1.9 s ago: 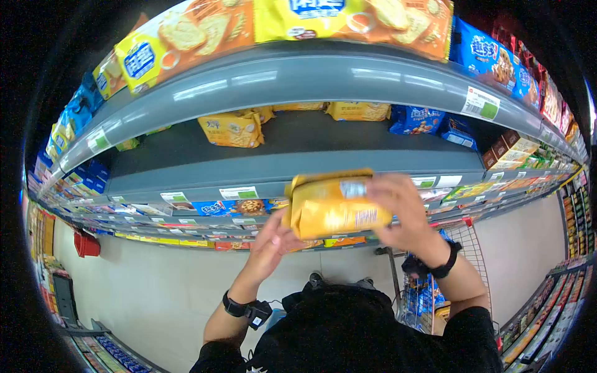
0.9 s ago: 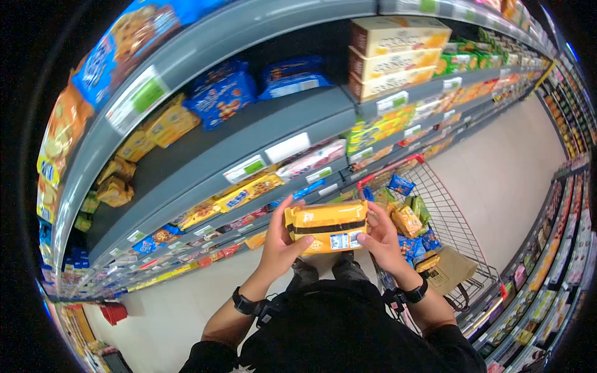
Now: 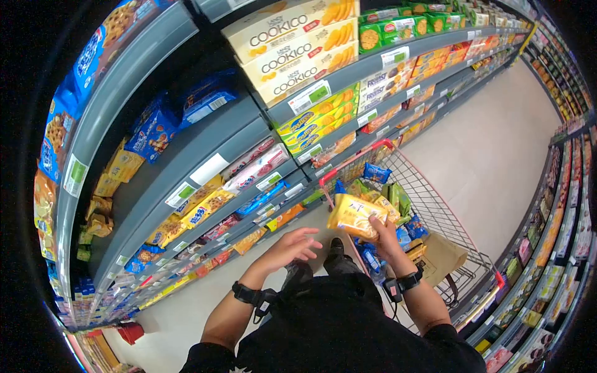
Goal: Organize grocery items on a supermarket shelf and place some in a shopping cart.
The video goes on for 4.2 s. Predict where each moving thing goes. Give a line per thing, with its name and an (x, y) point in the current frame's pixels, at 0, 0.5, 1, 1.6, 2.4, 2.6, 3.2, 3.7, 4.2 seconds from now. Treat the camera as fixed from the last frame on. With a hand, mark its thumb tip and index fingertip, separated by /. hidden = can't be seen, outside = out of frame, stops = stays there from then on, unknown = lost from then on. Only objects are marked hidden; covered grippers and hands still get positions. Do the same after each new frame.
yellow cracker pack: (100, 225) (100, 225) (100, 225) (102, 227) (111, 248) (122, 251) (188, 243) (333, 250) (397, 229)
left hand: (310, 238)/(317, 232) (252, 240)/(260, 233) (144, 255)/(141, 246) (93, 241)/(86, 235) (105, 274)/(97, 264) (114, 279)/(102, 268) (166, 267)/(152, 244) (290, 249)/(298, 244) outside
right hand: (371, 218)/(367, 214) (370, 209)/(370, 206) (277, 207)/(277, 200) (98, 249)/(97, 230) (104, 254)/(102, 245) (114, 257)/(110, 245) (198, 251)/(192, 231) (342, 265)/(343, 248) (399, 229)/(395, 232)

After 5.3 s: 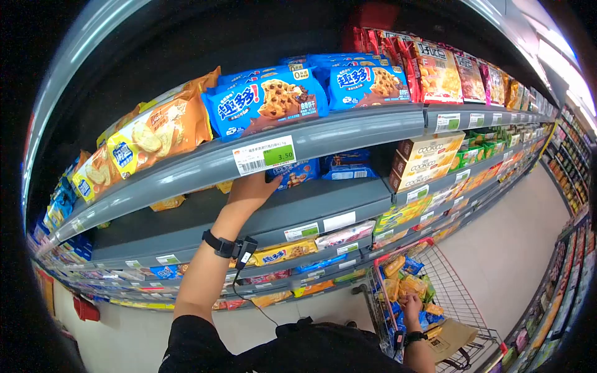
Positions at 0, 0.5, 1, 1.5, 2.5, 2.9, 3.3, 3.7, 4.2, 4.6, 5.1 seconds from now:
blue cookie pack: (295, 173) (303, 178) (379, 283) (408, 287) (425, 294) (341, 347) stops
wire shopping cart with red trim: (429, 303) (429, 303) (429, 303) (429, 303) (429, 303) (427, 304) (411, 304) (395, 315) (377, 332) (371, 335) (353, 351)
left hand: (281, 178)/(270, 157) (293, 193)/(287, 173) (359, 301)/(373, 299) (385, 299)/(403, 291) (348, 308)/(347, 302) (304, 333)/(302, 329) (256, 359)/(257, 359) (231, 371)/(233, 370) (228, 355)/(229, 353) (228, 337)/(229, 334) (205, 325)/(208, 323)
right hand: (409, 295)/(407, 295) (406, 295)/(406, 292) (415, 287)/(395, 274) (425, 300)/(430, 274) (425, 295)/(423, 297) (390, 316)/(393, 313) (383, 320)/(385, 320) (369, 330)/(369, 330) (335, 347)/(335, 335) (318, 352)/(318, 339) (300, 364)/(302, 353)

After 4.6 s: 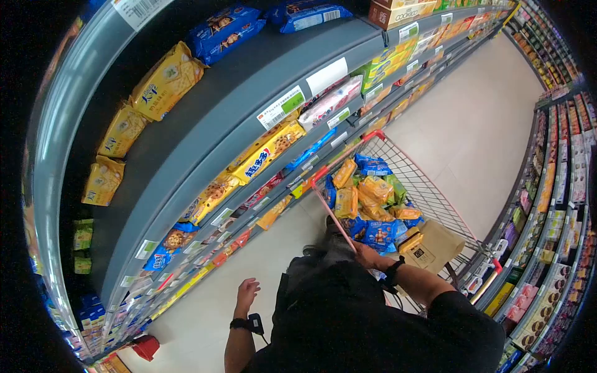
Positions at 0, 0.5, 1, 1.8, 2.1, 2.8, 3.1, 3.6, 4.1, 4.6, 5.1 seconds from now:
wire shopping cart with red trim: (399, 213) (387, 240) (352, 282) (338, 289) (349, 265) (350, 238) (353, 235) (350, 239) (350, 237) (343, 229) (343, 227)
left hand: (257, 284)/(256, 279) (229, 285)/(231, 280) (210, 307)/(212, 304) (216, 319)/(217, 316) (209, 321)/(210, 318) (219, 323)/(219, 320) (222, 325)/(223, 322) (221, 318)/(221, 315) (220, 317)/(220, 313) (219, 320)/(219, 316) (222, 323)/(220, 319)
right hand: (354, 253)/(347, 238) (342, 275)/(337, 261) (308, 298)/(314, 298) (324, 271)/(330, 267) (337, 251)/(341, 245) (352, 226)/(353, 225) (358, 223)/(356, 224) (358, 224)/(363, 222) (366, 218)/(367, 221) (367, 217)/(370, 217) (366, 220)/(367, 224)

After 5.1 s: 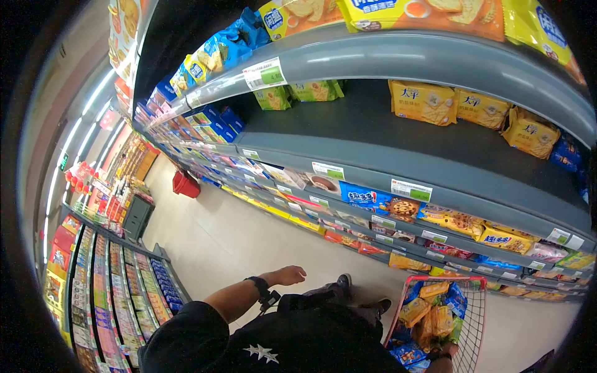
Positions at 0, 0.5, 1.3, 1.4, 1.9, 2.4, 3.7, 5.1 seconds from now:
wire shopping cart with red trim: (436, 328) (437, 336) (408, 341) stops
green cracker pack: hidden hidden (333, 248) (309, 236) (300, 226) (292, 221) (255, 213) (294, 106)
left hand: (304, 281)/(306, 276) (306, 275)/(308, 274) (310, 229)/(321, 241) (305, 218)/(317, 238) (295, 218)/(312, 215) (279, 215)/(298, 199) (262, 194)/(274, 204) (278, 112)/(283, 98)
right hand: (451, 342)/(448, 345) (451, 345)/(448, 348) (344, 273)/(344, 270) (318, 262)/(317, 258) (289, 254)/(285, 244) (295, 231)/(316, 221) (257, 205)/(269, 186) (308, 105)/(319, 91)

